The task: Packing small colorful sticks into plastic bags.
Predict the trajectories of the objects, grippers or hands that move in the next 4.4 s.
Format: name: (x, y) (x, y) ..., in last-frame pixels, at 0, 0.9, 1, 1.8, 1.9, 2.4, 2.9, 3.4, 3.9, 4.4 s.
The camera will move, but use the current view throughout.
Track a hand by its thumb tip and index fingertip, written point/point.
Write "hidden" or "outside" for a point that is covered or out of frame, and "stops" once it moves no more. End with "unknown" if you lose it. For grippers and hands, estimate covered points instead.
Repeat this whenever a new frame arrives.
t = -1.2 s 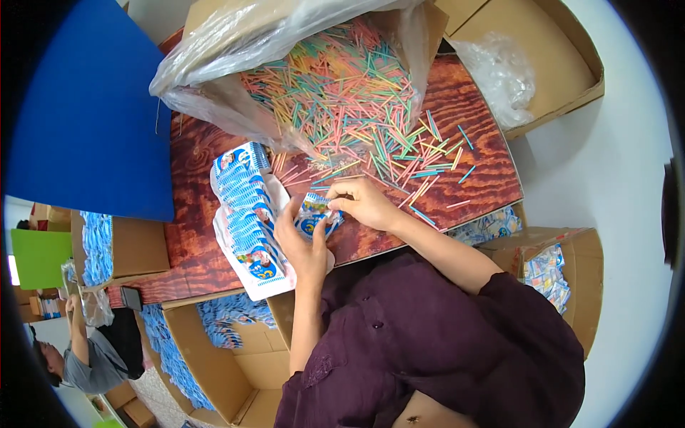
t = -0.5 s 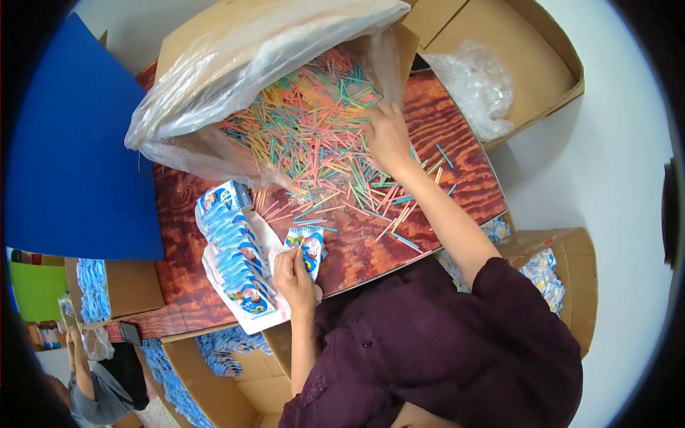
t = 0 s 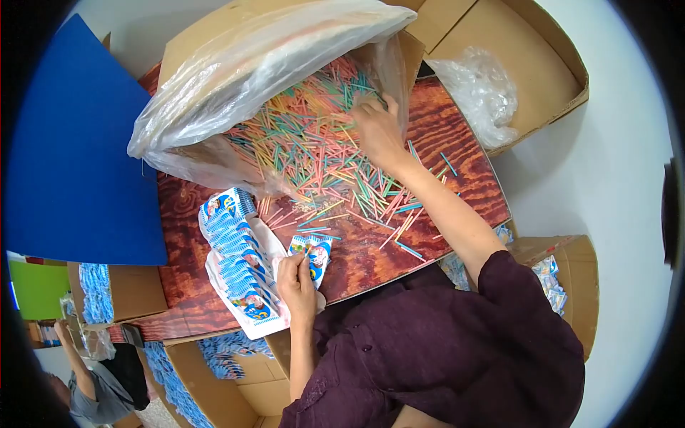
blue and white printed plastic bag: (312, 257) (310, 249) (309, 250) (298, 235) (298, 243) (308, 254) (312, 255) (308, 255) (255, 309) hidden
small bunch of colorful sticks: (374, 102) (344, 103) (338, 110) (351, 221) (353, 230) (358, 232) (334, 235) hidden hidden hidden
left hand: (304, 261)/(303, 259) (298, 257)/(299, 256) (296, 257)/(298, 257) (292, 242)/(296, 239) (292, 249)/(295, 247) (301, 263)/(304, 259) (317, 266)/(318, 264) (314, 270)/(315, 261) (269, 312)/(258, 306) (285, 288)/(226, 293)
right hand: (360, 121)/(356, 114) (337, 103)/(340, 111) (334, 114)/(335, 121) (328, 234)/(331, 233) (331, 240)/(334, 238) (343, 202)/(338, 219) (325, 200)/(310, 227) (328, 264)/(305, 239) (276, 312)/(243, 298) (217, 233)/(212, 211)

